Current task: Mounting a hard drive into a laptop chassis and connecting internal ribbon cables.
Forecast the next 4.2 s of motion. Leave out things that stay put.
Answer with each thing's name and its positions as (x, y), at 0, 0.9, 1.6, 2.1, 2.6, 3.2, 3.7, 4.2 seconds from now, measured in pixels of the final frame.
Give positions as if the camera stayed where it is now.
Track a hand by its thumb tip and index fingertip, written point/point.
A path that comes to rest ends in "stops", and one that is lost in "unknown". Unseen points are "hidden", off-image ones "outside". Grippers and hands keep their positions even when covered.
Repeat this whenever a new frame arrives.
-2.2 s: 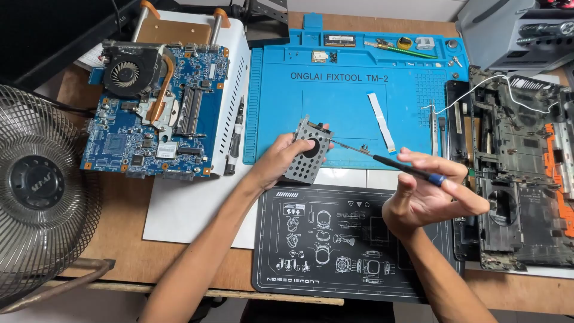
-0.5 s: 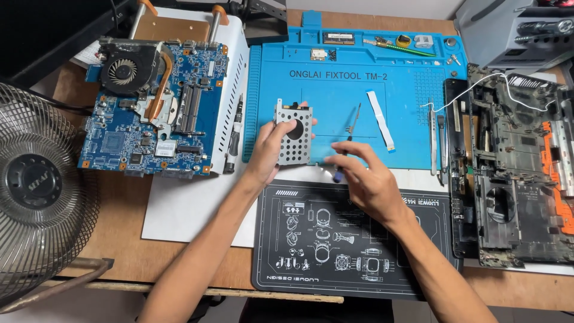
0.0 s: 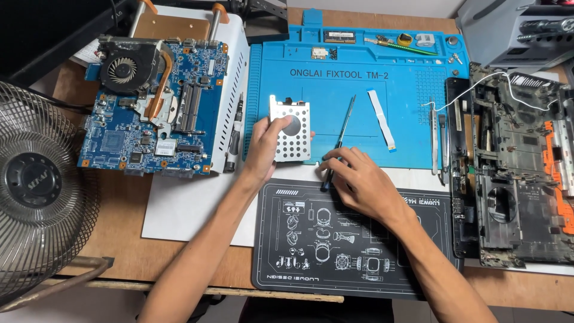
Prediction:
perforated metal hard drive caddy: (291, 131) (308, 146) (316, 154) (269, 204) (188, 217) (174, 201) stops
left hand: (295, 116)/(297, 122) (319, 133)/(320, 122) (319, 132)/(329, 124) (245, 182)/(253, 172) (168, 213)/(164, 194) (162, 204)/(159, 188) (207, 203)/(215, 193) (344, 169)/(342, 167)
right hand: (337, 175)/(323, 172) (312, 182)/(318, 140) (309, 181)/(319, 137) (277, 240)/(272, 195) (189, 252)/(190, 205) (182, 235)/(178, 192) (342, 133)/(346, 124) (378, 125)/(389, 113)

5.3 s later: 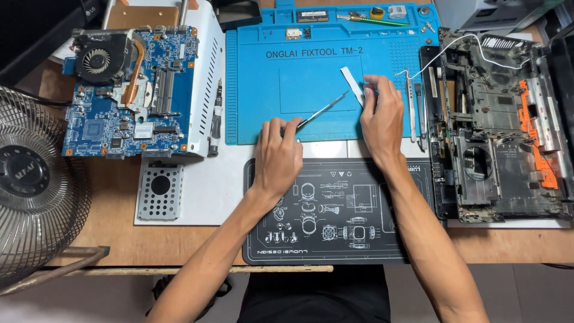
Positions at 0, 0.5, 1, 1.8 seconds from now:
black and blue screwdriver: (309, 118) (322, 190) (324, 194) (327, 198)
left hand: (289, 141)/(298, 123) (298, 156)/(306, 156) (301, 173)/(315, 161) (307, 176)/(315, 168)
right hand: (368, 90)/(364, 79) (350, 97)/(359, 91) (350, 97)/(358, 93) (349, 96)/(353, 81)

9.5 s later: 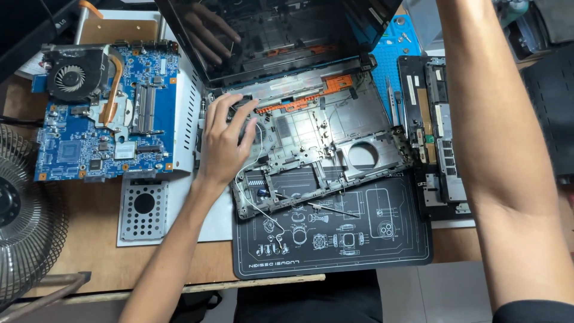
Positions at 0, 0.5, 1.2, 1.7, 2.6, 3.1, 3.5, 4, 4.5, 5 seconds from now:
thin white antenna wire: (244, 193) (244, 193) (243, 163) (242, 150) (246, 154) (246, 154) (248, 154) (250, 156) (256, 157) (262, 153)
left hand: (254, 118)/(259, 103) (244, 117)/(246, 97) (228, 120)/(231, 105) (229, 121)/(232, 108) (231, 123)/(235, 112) (232, 125)/(238, 115) (232, 125)/(239, 116) (232, 126)/(240, 115) (234, 127)/(246, 118) (242, 127)/(253, 122)

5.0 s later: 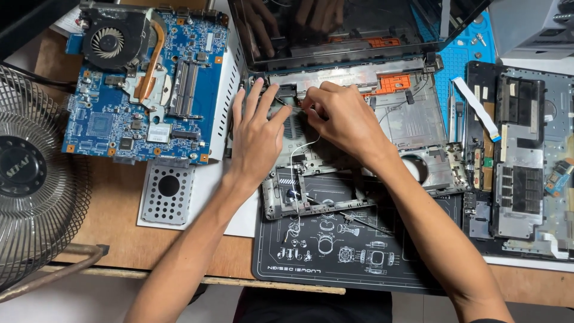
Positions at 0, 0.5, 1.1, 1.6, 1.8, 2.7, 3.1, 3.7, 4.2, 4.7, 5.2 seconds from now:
thin white antenna wire: (297, 151) (336, 153) (343, 147) (341, 148) (316, 114) (334, 156) stops
black spudger pry tool: (459, 122) (459, 122) (459, 122) (459, 122) (459, 122) (459, 122) (459, 122) (459, 122) (459, 123) (483, 85) (319, 87)
right hand: (309, 113)/(308, 111) (330, 121)/(327, 116) (325, 124)/(324, 118) (320, 123)/(320, 120) (320, 118)/(315, 116) (427, 107)/(429, 105) (464, 126)/(468, 123) (467, 136)/(481, 135) (452, 131)/(473, 135) (472, 97)/(473, 97) (314, 88)/(319, 86)

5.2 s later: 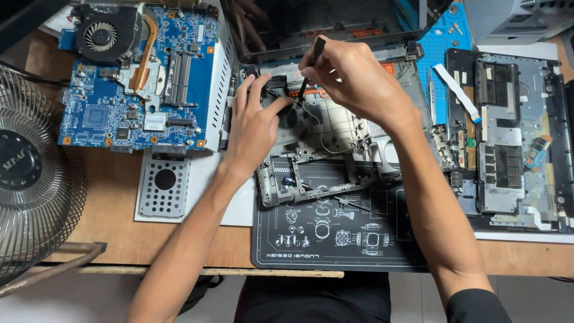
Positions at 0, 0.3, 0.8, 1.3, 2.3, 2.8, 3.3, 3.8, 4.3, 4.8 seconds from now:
black spudger pry tool: (309, 70) (310, 72) (311, 73) (308, 76) (287, 71) (286, 74) (344, 69) (346, 85) stops
left hand: (270, 114)/(288, 104) (270, 115)/(288, 103) (269, 114)/(288, 102) (267, 113)/(285, 99) (261, 109)/(265, 73) (261, 110)/(265, 73) (272, 110)/(285, 93) (294, 131)/(311, 118) (307, 143)/(317, 134) (298, 130)/(301, 125)
right hand: (304, 75)/(309, 73) (305, 77)/(311, 74) (304, 78)/(309, 75) (303, 81)/(306, 78) (277, 80)/(286, 71) (279, 80)/(286, 73) (328, 78)/(338, 77) (332, 94)/(338, 91) stops

